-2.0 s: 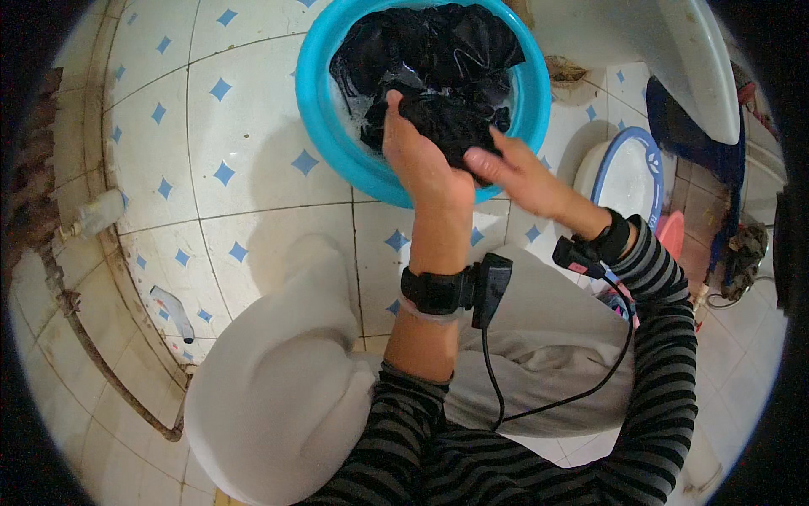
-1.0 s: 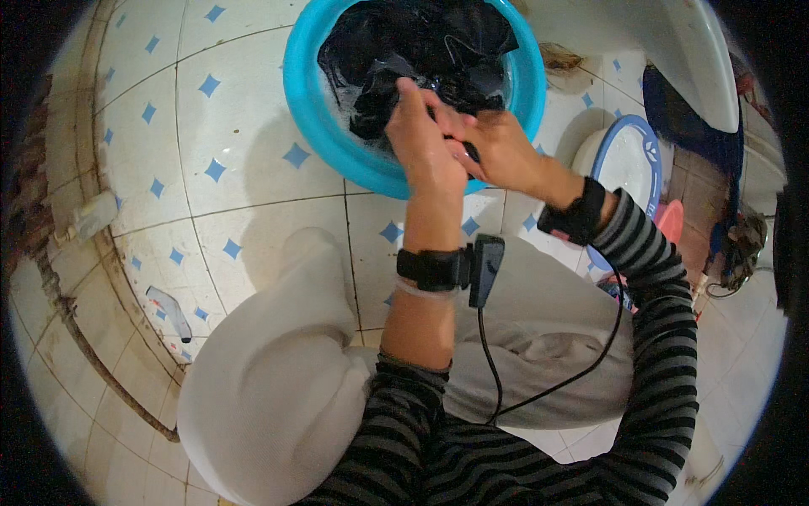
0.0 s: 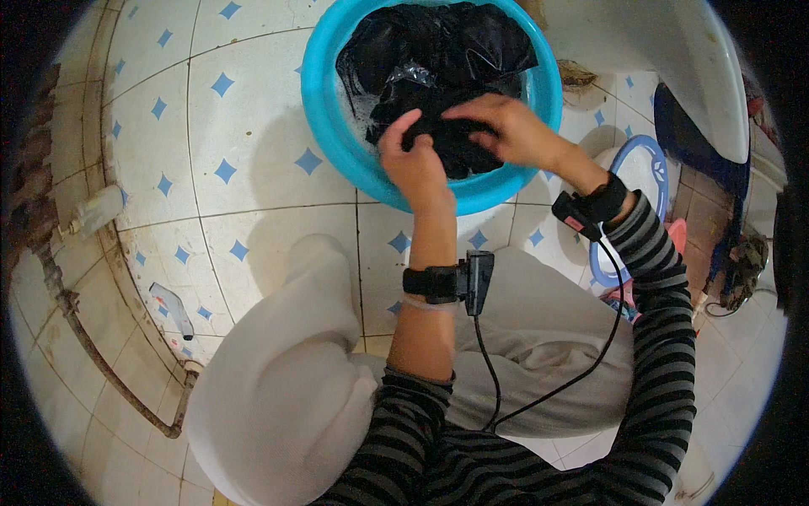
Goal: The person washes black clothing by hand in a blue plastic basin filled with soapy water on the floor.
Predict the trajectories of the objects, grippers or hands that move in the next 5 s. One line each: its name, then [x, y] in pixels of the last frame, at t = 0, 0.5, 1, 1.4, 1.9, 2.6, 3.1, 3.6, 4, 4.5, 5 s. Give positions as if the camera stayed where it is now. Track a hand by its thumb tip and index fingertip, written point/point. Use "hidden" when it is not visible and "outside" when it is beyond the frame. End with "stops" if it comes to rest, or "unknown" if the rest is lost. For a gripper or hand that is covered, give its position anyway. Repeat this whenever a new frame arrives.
small black garment: [453, 133] [445, 129] [473, 120] [460, 118] [483, 122] [485, 138] [451, 121] [463, 131] [462, 135] [483, 106] [468, 125]
left hand: [429, 135]/[419, 110] [426, 128]/[425, 117] [447, 127]/[440, 98] [457, 140]/[450, 128] [466, 129]/[490, 133] [482, 123]/[496, 98] [440, 118]/[470, 92] [454, 100]/[460, 85] [449, 99]/[444, 96] [421, 131]/[418, 128] [439, 108]/[429, 100]
right hand: [479, 130]/[458, 109] [464, 121]/[435, 103] [474, 95]/[459, 75] [460, 137]/[452, 114] [460, 93]/[458, 96] [491, 144]/[471, 119] [470, 176]/[456, 137] [473, 154]/[473, 125] [473, 166]/[470, 129] [536, 99]/[539, 82] [487, 126]/[459, 99]

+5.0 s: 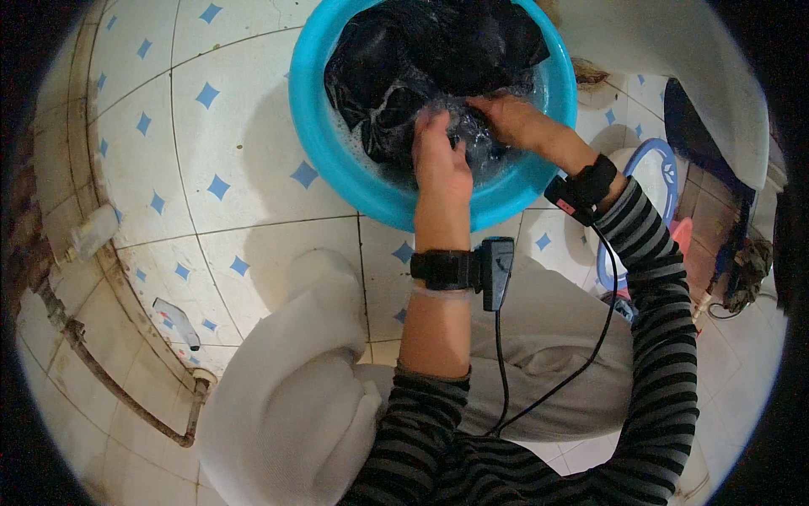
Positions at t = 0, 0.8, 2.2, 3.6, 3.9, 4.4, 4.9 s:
small black garment: [474, 129] [594, 168] [502, 126] [451, 126] [496, 117] [641, 234] [545, 194]
left hand: [444, 113]/[432, 101] [458, 109]/[453, 103] [476, 138]/[446, 113] [463, 140]/[414, 115] [516, 151]/[480, 103] [638, 271]/[665, 162] [448, 119]/[436, 87]
right hand: [494, 128]/[464, 99] [699, 134]/[673, 87] [519, 112]/[494, 102] [501, 138]/[489, 125] [524, 100]/[518, 104] [596, 140]/[560, 134] [575, 136]/[550, 129]

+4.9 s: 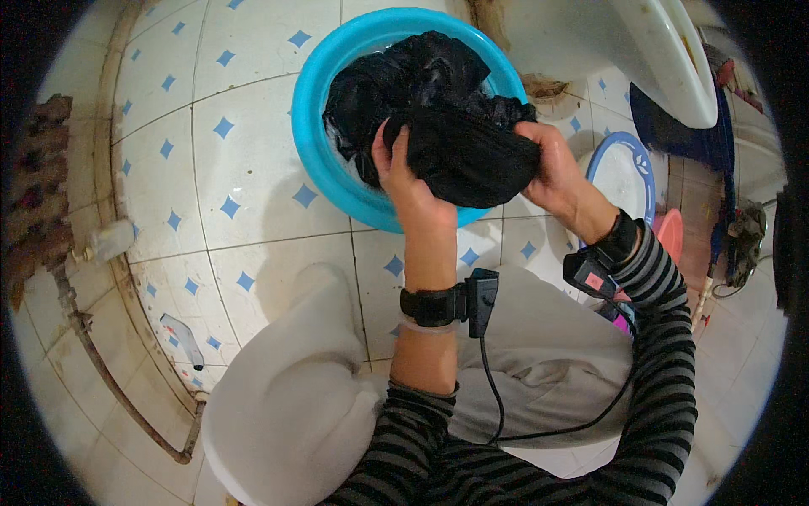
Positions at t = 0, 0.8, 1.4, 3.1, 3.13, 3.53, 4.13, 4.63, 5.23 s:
small black garment: [468, 154] [487, 147] [467, 201] [603, 213] stops
large black garment: [404, 78] [404, 78] [404, 78] [404, 88] [401, 88] [405, 89] [468, 111] [434, 109] [392, 108]
left hand: [404, 129]/[397, 109] [459, 134]/[441, 117] [461, 157]/[480, 152] [400, 161]/[380, 154] [398, 160]/[380, 155] [394, 152]/[391, 158] [412, 137]/[426, 131] [385, 126]/[371, 114] [382, 158]/[371, 158]
right hand: [510, 125]/[488, 125] [499, 119]/[486, 104] [490, 198]/[475, 184] [441, 133]/[405, 103] [436, 136]/[397, 106] [443, 112]/[428, 97] [611, 65]/[586, 49] [540, 81]/[513, 50] [444, 140]/[411, 117]

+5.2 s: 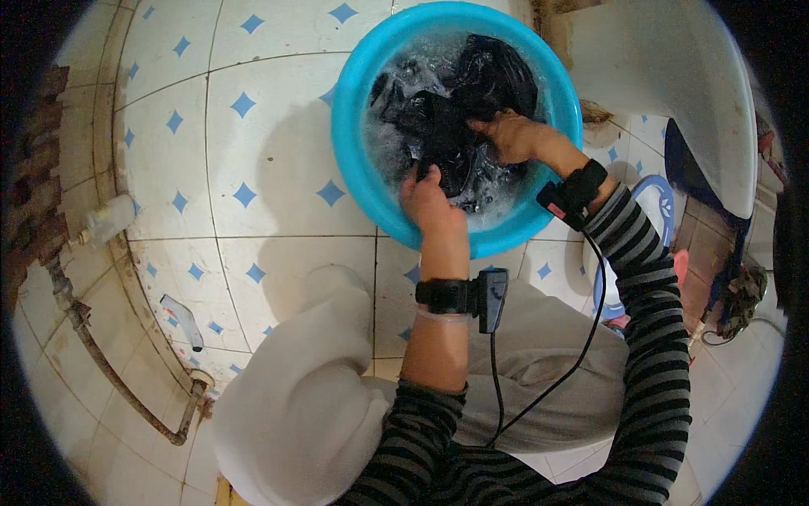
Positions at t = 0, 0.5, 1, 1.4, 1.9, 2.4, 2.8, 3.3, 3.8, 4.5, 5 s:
large black garment: [458, 116] [469, 127] [586, 174] [647, 209] [545, 156] [491, 121] [472, 108] [482, 117] [523, 139] [534, 161] [516, 147]
left hand: [433, 164]/[419, 158] [524, 173]/[518, 151] [516, 174]/[467, 141] [558, 166]/[548, 125] [460, 149]/[478, 125] [481, 170]/[445, 125] [475, 176]/[450, 123] [474, 176]/[442, 136] [507, 164]/[496, 139] [537, 170]/[534, 155] [444, 153]/[459, 123]
right hand: [497, 153]/[466, 121] [486, 141]/[490, 128] [712, 189]/[710, 123] [759, 221]/[763, 149] [646, 122]/[637, 90] [518, 169]/[503, 120] [516, 154]/[492, 110] [530, 137]/[517, 100] [574, 138]/[557, 115] [602, 159]/[575, 135] [607, 104]/[597, 102]

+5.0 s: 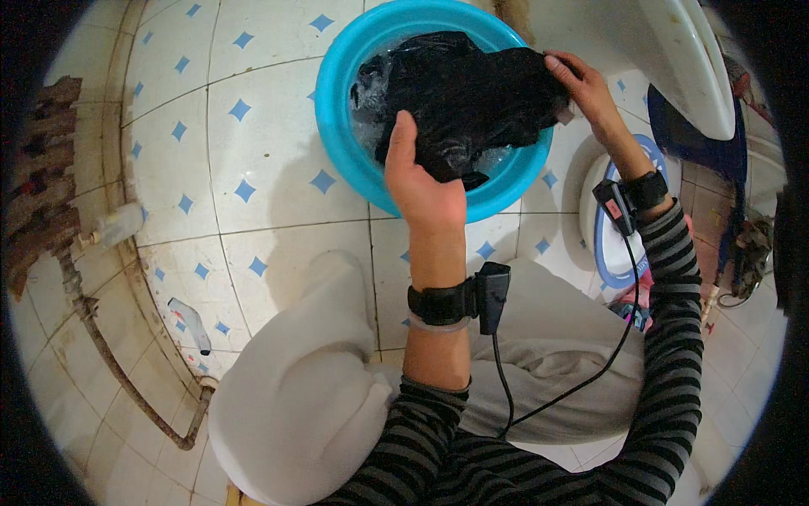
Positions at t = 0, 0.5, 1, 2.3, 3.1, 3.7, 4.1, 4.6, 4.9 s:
large black garment: [465, 104] [434, 102] [522, 87] [492, 114] [419, 115] [449, 108] [506, 121] [444, 110] [427, 120]
left hand: [397, 118]/[410, 94] [524, 118]/[513, 115] [478, 136]/[456, 119] [433, 119]/[409, 89] [420, 114]/[453, 101] [455, 112]/[490, 122] [496, 52]/[516, 75] [435, 86]/[444, 61] [422, 104]/[418, 92]
right hand: [556, 57]/[550, 62] [513, 111]/[503, 97] [667, 76]/[667, 78] [585, 82]/[557, 66] [430, 168]/[448, 165] [458, 144]/[463, 147] [536, 81]/[546, 91] [459, 168]/[450, 122] [449, 158]/[438, 130]

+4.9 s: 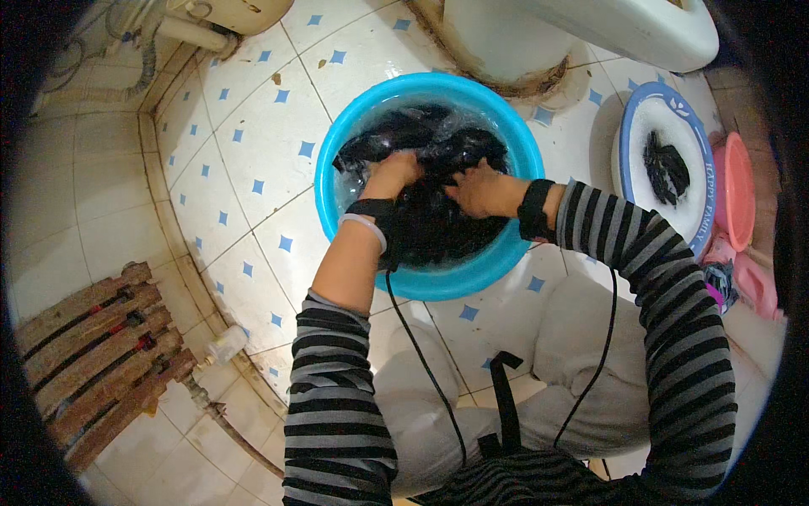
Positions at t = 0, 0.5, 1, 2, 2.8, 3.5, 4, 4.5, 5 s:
large black garment: [432, 183] [421, 189] [430, 164] [425, 166] stops
left hand: [420, 172]/[415, 158] [400, 107]/[405, 118] [433, 111]/[441, 70] [353, 199]/[367, 158] [355, 201]/[360, 182] [359, 203]/[361, 194] [366, 212]/[382, 187] [324, 154]/[322, 136] [345, 143]/[342, 136]
right hand: [466, 211]/[446, 188] [457, 180]/[454, 180] [462, 162]/[445, 137] [508, 130]/[490, 106] [507, 152]/[465, 125] [502, 155]/[469, 129] [489, 166]/[469, 149] [499, 149]/[494, 137] [509, 79]/[502, 82]

